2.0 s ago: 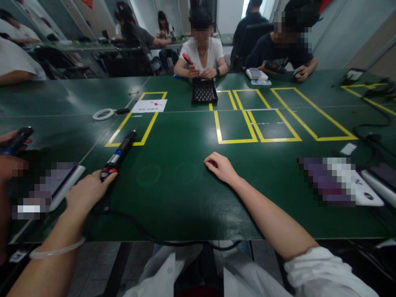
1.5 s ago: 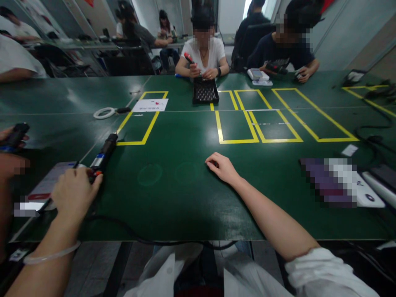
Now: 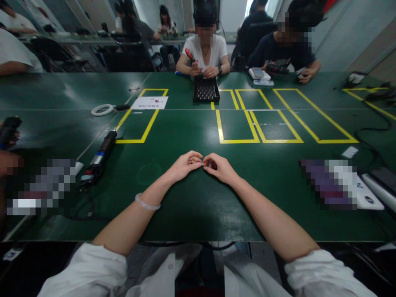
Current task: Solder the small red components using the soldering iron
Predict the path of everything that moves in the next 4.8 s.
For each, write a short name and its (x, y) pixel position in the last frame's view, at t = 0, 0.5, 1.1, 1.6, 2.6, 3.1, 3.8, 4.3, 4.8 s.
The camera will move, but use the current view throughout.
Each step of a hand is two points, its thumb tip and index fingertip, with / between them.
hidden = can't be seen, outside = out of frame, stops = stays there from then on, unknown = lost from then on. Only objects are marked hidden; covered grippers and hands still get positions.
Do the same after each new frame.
black and blue corded soldering tool: (98, 159) (98, 159) (98, 159) (98, 159) (98, 159) (96, 161) (137, 153) (197, 148) (207, 150)
left hand: (203, 164)/(202, 159) (204, 166)/(202, 163) (204, 164)/(203, 162) (204, 164)/(204, 161) (140, 165)/(137, 157) (98, 179)/(85, 183) (138, 170)/(128, 170) (192, 166)/(186, 162) (202, 167)/(196, 158)

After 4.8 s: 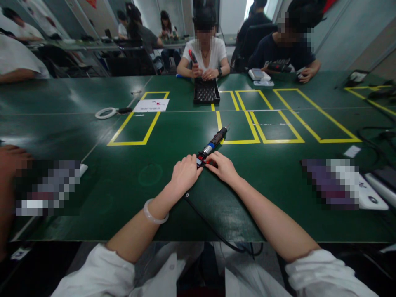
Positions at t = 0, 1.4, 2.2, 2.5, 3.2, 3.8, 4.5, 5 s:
black and blue corded soldering tool: (207, 151) (189, 152) (105, 166) (97, 167) stops
small red component: (205, 161) (185, 163) (104, 180) (99, 180) (126, 166) (204, 164) stops
left hand: (202, 167)/(196, 159) (186, 165)/(179, 158) (108, 181)/(94, 183) (101, 181)/(83, 177) (128, 171)/(125, 168) (205, 164)/(207, 157) (204, 168)/(203, 165) (205, 168)/(204, 162)

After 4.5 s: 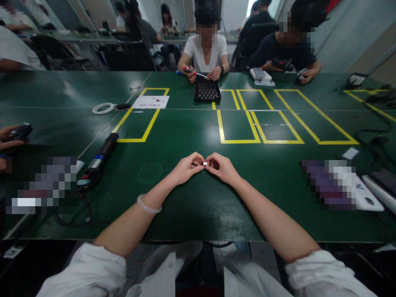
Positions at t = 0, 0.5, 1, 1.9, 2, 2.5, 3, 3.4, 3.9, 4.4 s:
black and blue corded soldering tool: (97, 162) (97, 162) (97, 162) (97, 162) (97, 162) (94, 164) (111, 161) (161, 153) (204, 149) (208, 151)
left hand: (205, 167)/(204, 164) (206, 167)/(205, 161) (205, 165)/(205, 163) (148, 168)/(147, 158) (124, 170)/(117, 160) (94, 184)/(84, 182) (114, 178)/(106, 174) (160, 169)/(154, 160) (198, 167)/(195, 157) (202, 168)/(200, 158)

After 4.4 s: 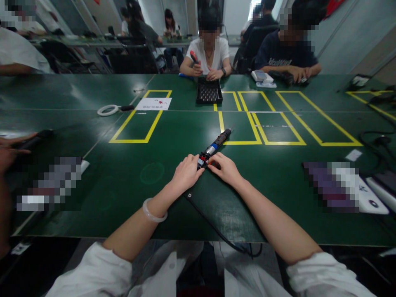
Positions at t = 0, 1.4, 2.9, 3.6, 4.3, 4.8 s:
black and blue corded soldering tool: (210, 152) (204, 149) (96, 169) stops
small red component: (206, 162) (195, 159) (97, 184) (164, 157) (207, 164) (208, 164)
left hand: (203, 169)/(201, 159) (195, 162)/(188, 152) (100, 186)/(92, 180) (167, 161)/(167, 159) (208, 165)/(207, 160) (206, 167)/(205, 163)

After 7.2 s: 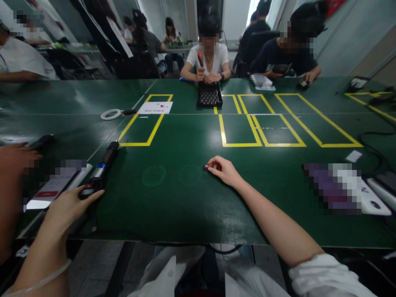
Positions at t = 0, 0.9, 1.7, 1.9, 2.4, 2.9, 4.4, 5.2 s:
black and blue corded soldering tool: (98, 172) (158, 160) (209, 155) (209, 154) (210, 154) (210, 154) hidden (103, 171)
small red component: (206, 167) (206, 168) (206, 166) (206, 167) (206, 167) (206, 165) hidden (147, 163)
left hand: (102, 188)/(91, 190) (156, 179)/(152, 171) (203, 173)/(201, 163) (203, 173)/(201, 162) (206, 173)/(200, 162) (206, 168)/(200, 160) unknown

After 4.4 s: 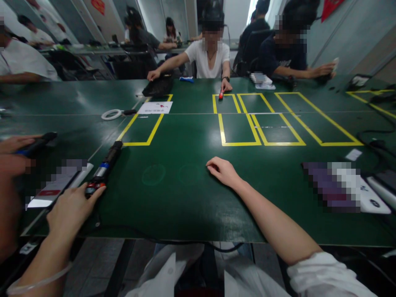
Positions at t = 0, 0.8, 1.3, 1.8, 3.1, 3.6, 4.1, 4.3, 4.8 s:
black and blue corded soldering tool: hidden (103, 169) (103, 169) (103, 169) (103, 169) (103, 169) (101, 171) (101, 171) (139, 160)
small red component: hidden (147, 162) (206, 164) stops

